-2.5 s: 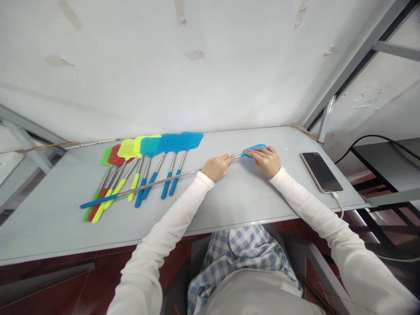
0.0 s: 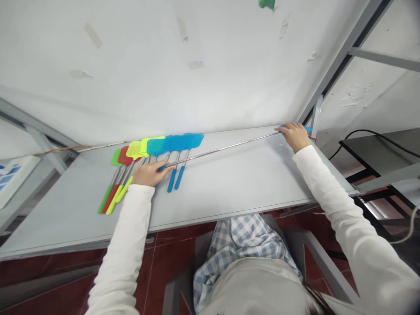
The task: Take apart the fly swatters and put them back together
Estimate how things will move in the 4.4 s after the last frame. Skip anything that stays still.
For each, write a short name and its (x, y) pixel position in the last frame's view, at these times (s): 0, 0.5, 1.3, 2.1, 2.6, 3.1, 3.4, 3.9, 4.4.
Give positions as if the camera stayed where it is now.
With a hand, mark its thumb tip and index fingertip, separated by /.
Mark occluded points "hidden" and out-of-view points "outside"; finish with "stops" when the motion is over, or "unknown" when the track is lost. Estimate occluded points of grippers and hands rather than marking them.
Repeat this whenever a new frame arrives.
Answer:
blue telescopic fly swatter: (230, 147) (235, 147) (241, 145) (234, 153) (232, 160) (232, 165) (229, 157) (231, 151) (226, 152)
left hand: (171, 166)/(165, 165) (210, 160)/(203, 160) (211, 155)/(204, 156) (206, 163)/(198, 164) (228, 164)/(219, 163) (231, 168)/(227, 162) (225, 162)/(220, 162) (195, 166)/(193, 166) (197, 161)/(194, 161)
right hand: (282, 132)/(276, 130) (258, 140)/(261, 139) (275, 129)/(280, 136) (261, 141)/(269, 143) (242, 152)/(250, 155) unknown

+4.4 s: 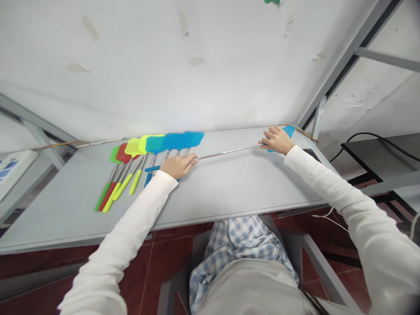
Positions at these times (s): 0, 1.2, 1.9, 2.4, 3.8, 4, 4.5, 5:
blue telescopic fly swatter: (226, 152) (230, 150) (229, 153) (237, 154) (272, 152) (265, 148) stops
blue telescopic fly swatter: (188, 151) (188, 151) (188, 151) (188, 151) (192, 158) (209, 156) (219, 154) (228, 149)
left hand: (197, 161)/(194, 160) (211, 159)/(205, 159) (210, 165)/(208, 166) (233, 169)/(235, 173) (187, 167)/(186, 162) (199, 165)/(201, 158) (222, 157)/(219, 155) (217, 156)/(213, 156)
right hand: (259, 141)/(265, 144) (244, 147)/(244, 132) (246, 139)/(246, 137) (236, 148)/(240, 152) (274, 153)/(279, 153) (265, 149)/(269, 142) (234, 150)/(231, 150) (251, 144)/(247, 144)

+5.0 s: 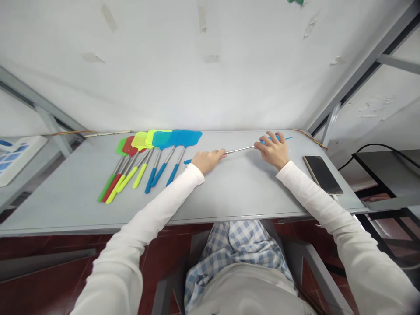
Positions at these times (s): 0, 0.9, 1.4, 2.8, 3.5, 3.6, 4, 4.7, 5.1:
blue telescopic fly swatter: (239, 150) (241, 159) (251, 161) (258, 156) (245, 162) (242, 162) (240, 159) (238, 156) (238, 154)
left hand: (224, 156)/(219, 156) (212, 163)/(207, 167) (217, 161)/(218, 170) (237, 162)/(232, 159) (231, 166)/(226, 166) (229, 166)/(223, 166) (214, 166)/(210, 166) (224, 160)/(217, 161) (215, 161)/(212, 161)
right hand: (259, 147)/(255, 146) (251, 148)/(258, 153) (252, 152)/(260, 156) (244, 151)/(251, 154) (248, 159)/(254, 157) (247, 157)/(254, 156) (253, 152)/(260, 152) (254, 145)/(261, 147) (259, 142)/(265, 145)

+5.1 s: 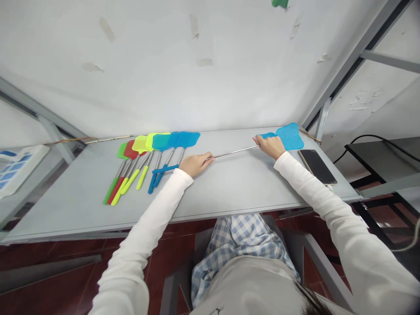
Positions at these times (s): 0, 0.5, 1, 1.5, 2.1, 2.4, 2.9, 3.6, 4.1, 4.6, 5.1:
blue telescopic fly swatter: (235, 151) (234, 153) (228, 151) (243, 150) (238, 150) (238, 153) (238, 155) (227, 153) (227, 156) (227, 158) (229, 159)
left hand: (214, 160)/(210, 160) (201, 162)/(196, 164) (190, 162)/(187, 162) (206, 157)/(204, 157) (196, 162)/(196, 159) (212, 159)/(213, 155) (212, 164)/(213, 161) (207, 162)/(207, 157) (212, 162)/(212, 158) (214, 164)/(215, 160) (224, 165)/(224, 160)
right hand: (254, 140)/(260, 142) (261, 140)/(264, 144) (262, 145)/(263, 144) (251, 150)/(257, 149) (260, 135)/(266, 145) (246, 145)/(254, 154) (238, 151)/(241, 153) (264, 127)/(264, 135) (258, 134)/(262, 138) (256, 136)/(258, 143) (251, 138)/(254, 141)

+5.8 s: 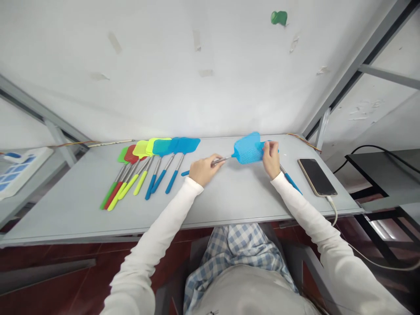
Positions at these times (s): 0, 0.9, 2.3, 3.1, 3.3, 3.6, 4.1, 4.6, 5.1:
blue telescopic fly swatter: (228, 158) (257, 161) (265, 157) stops
blue telescopic fly swatter: (181, 160) (181, 162) (225, 154) (227, 156) (227, 156) (224, 159) (224, 160) (223, 151) (223, 156)
left hand: (222, 163)/(220, 160) (193, 176)/(190, 167) (218, 158)/(218, 155) (228, 161)/(229, 157) (228, 161)/(229, 157) (229, 163)/(229, 159) (228, 161)/(227, 160) (215, 156)/(214, 154) (217, 158)/(216, 157)
right hand: (266, 142)/(264, 146) (255, 164)/(260, 170) (235, 154)/(234, 153) (235, 157)/(234, 155) (234, 157)/(234, 156) (233, 159)/(232, 159) (232, 158)/(233, 159) (243, 147)/(243, 148) (234, 155)/(233, 155)

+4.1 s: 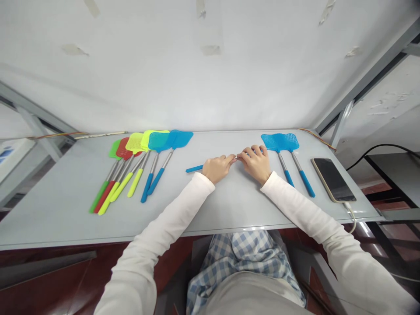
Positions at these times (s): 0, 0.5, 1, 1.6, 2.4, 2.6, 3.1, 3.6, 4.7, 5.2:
blue telescopic fly swatter: (231, 159) (230, 149) (229, 155) (236, 157) (227, 154) (229, 154) (229, 150) (223, 151) (225, 157) (235, 169)
left hand: (234, 160)/(232, 158) (220, 154)/(219, 151) (222, 156)/(220, 154) (225, 161)/(223, 157) (215, 157)/(212, 156) (216, 158)/(214, 156) (215, 155)/(212, 152) (185, 165)/(182, 159) (187, 167)/(185, 163) (226, 172)/(228, 165)
right hand: (240, 156)/(239, 157) (251, 144)/(251, 145) (241, 153)/(240, 153) (244, 158)/(244, 158) (248, 152)/(247, 151) (251, 149)/(249, 150) (256, 145)/(251, 146) (270, 140)/(267, 140) (280, 146)/(281, 147) (246, 164)/(250, 164)

